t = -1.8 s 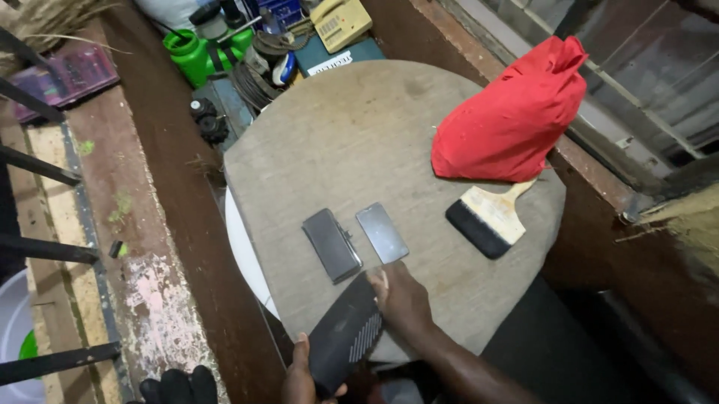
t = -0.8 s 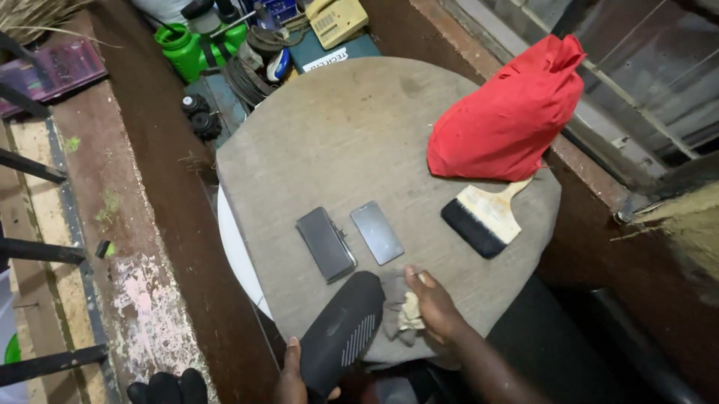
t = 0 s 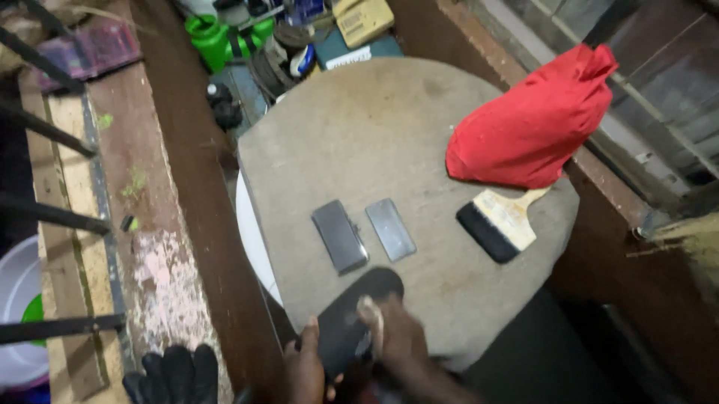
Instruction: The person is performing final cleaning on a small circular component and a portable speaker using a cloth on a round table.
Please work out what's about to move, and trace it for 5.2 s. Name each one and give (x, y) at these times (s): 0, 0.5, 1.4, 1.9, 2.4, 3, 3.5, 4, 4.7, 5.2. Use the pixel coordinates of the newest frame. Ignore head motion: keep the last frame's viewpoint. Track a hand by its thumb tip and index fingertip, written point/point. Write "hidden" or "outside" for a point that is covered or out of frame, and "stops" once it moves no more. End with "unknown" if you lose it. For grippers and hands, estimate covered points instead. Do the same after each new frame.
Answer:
black portable speaker: (352, 319) (349, 319) (358, 323) (345, 331) (359, 326) (363, 325) (367, 325) (364, 328) (360, 338) (375, 318)
gray-beige cleaning cloth: (371, 321) (348, 339) (386, 274) (370, 285) (404, 296) (384, 314) (427, 293) (381, 312) (372, 306) (374, 354)
left hand: (308, 319)/(317, 346) (289, 327)/(324, 336) (313, 321)/(317, 323) (311, 326)/(312, 312) (365, 353)/(319, 312) (370, 362)/(329, 317) (369, 357)/(324, 323) (379, 372)/(331, 319) (376, 376)/(332, 320) (372, 356)/(342, 315)
right hand: (381, 304)/(377, 300) (343, 337)/(346, 324) (361, 281)/(371, 279) (367, 284)/(377, 290) (397, 286)/(406, 290) (380, 315)/(380, 316) (421, 281)/(422, 294) (375, 302)/(376, 314) (357, 319)/(361, 312) (366, 343)/(363, 341)

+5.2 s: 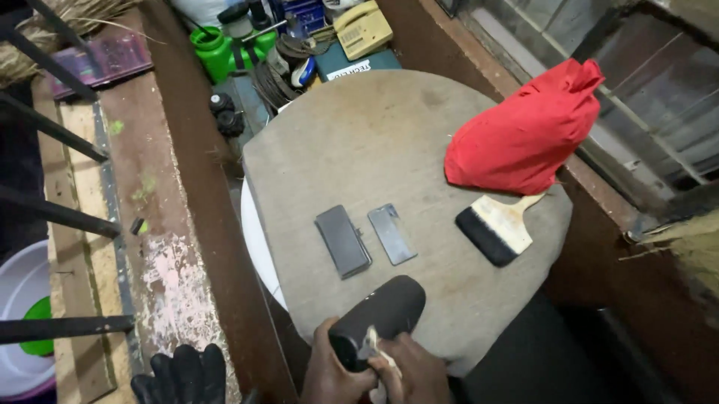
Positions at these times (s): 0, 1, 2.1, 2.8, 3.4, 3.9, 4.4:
black portable speaker: (377, 320) (378, 331) (352, 334) (351, 335) (361, 327) (354, 328) (356, 331)
gray-beige cleaning cloth: (377, 355) (423, 350) (376, 286) (371, 306) (351, 337) (370, 308) (396, 287)
left hand: (375, 357)/(344, 318) (369, 379)/(333, 322) (361, 381)/(327, 320) (358, 369)/(316, 305) (361, 380)/(311, 310) (362, 373)/(313, 308) (359, 376)/(307, 308)
right hand: (370, 344)/(366, 342) (423, 344)/(414, 339) (378, 283)/(373, 286) (359, 305)/(357, 310) (361, 323)/(355, 318) (360, 316)/(359, 314) (390, 280)/(388, 283)

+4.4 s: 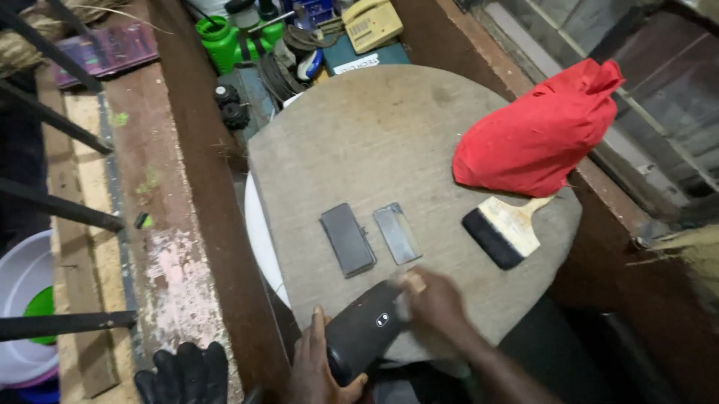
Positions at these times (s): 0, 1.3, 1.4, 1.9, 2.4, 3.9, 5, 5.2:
black portable speaker: (364, 331) (354, 319) (355, 331) (361, 337) (359, 339) (351, 334) stops
gray-beige cleaning cloth: (406, 288) (408, 286) (424, 299) (413, 305) (407, 302) (337, 337) (406, 344) (369, 348)
left hand: (366, 376)/(315, 307) (350, 371)/(299, 318) (351, 374)/(308, 321) (359, 378)/(310, 323) (362, 372)/(314, 333) (358, 378)/(298, 316) (348, 370)/(279, 310) (351, 370)/(285, 311)
right hand: (400, 282)/(398, 284) (407, 287)/(403, 289) (430, 277)/(424, 282) (417, 277)/(409, 282) (404, 287)/(405, 291) (328, 323)/(321, 317) (418, 309)/(394, 319) (370, 331)/(367, 324)

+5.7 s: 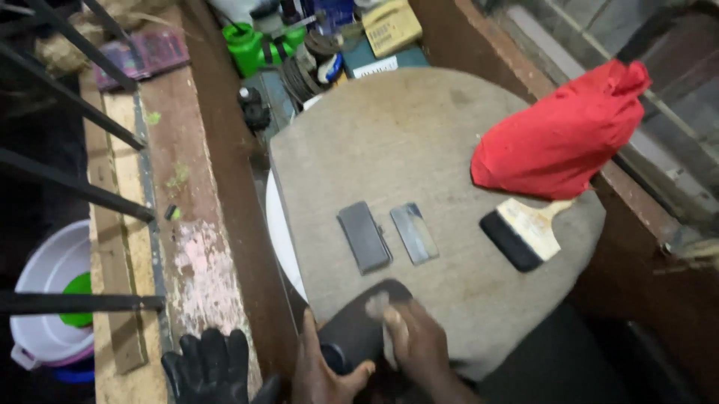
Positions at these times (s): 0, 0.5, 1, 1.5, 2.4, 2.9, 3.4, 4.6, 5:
black portable speaker: (361, 327) (365, 315) (356, 325) (371, 348) (371, 340) (367, 336) (361, 338) (393, 300) (381, 304)
gray-beige cleaning cloth: (383, 319) (347, 348) (361, 316) (409, 318) (441, 269) (427, 365) (403, 288) (441, 274) (425, 280)
left hand: (369, 369)/(303, 314) (356, 371)/(303, 313) (359, 380)/(303, 319) (369, 389)/(330, 324) (366, 382)/(320, 325) (366, 377)/(311, 316) (363, 384)/(311, 323) (394, 343)/(357, 283) (405, 336)/(357, 267)
right hand: (385, 333)/(381, 332) (368, 345)/(364, 338) (379, 330)/(381, 325) (393, 295)/(388, 291) (429, 269)/(428, 271) (427, 336)/(424, 335) (400, 268)/(399, 277) (456, 252)/(428, 251) (436, 255)/(425, 253)

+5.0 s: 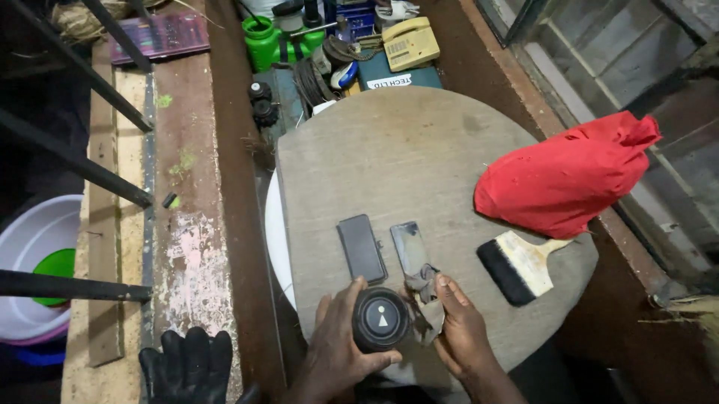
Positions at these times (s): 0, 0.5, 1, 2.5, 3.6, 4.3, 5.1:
black portable speaker: (380, 320) (386, 317) (397, 310) (388, 308) (402, 322) (418, 330) (417, 330)
gray-beige cleaning cloth: (426, 301) (406, 296) hidden hidden hidden (465, 352) (452, 318)
left hand: (400, 356)/(360, 279) (412, 349)/(385, 281) (424, 340)/(396, 277) (415, 341)/(391, 273) (416, 358)/(412, 283) (439, 363)/(412, 297) (437, 364)/(410, 299)
right hand: (441, 278)/(428, 274) (408, 310)/(407, 294) (404, 304)/(400, 292) (404, 303)/(406, 302) (415, 316)/(416, 310) (459, 313)/(453, 316) (440, 322)/(452, 326)

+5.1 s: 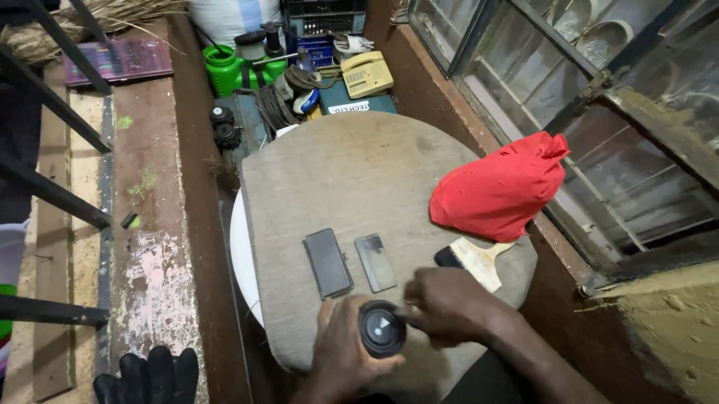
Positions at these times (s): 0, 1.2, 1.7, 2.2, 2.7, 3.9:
gray-beige cleaning cloth: (411, 313) (414, 343) (384, 313) (422, 372) (408, 351) (358, 316)
left hand: (401, 360)/(373, 301) (400, 362)/(373, 298) (402, 360)/(374, 305) (399, 356)/(372, 297) (397, 353)/(373, 300) (376, 320)/(376, 293)
right hand: (401, 317)/(412, 321) (411, 324)/(416, 322) (371, 300)/(372, 297) (422, 343)/(418, 351) (405, 344)/(409, 342) (364, 330)/(373, 328)

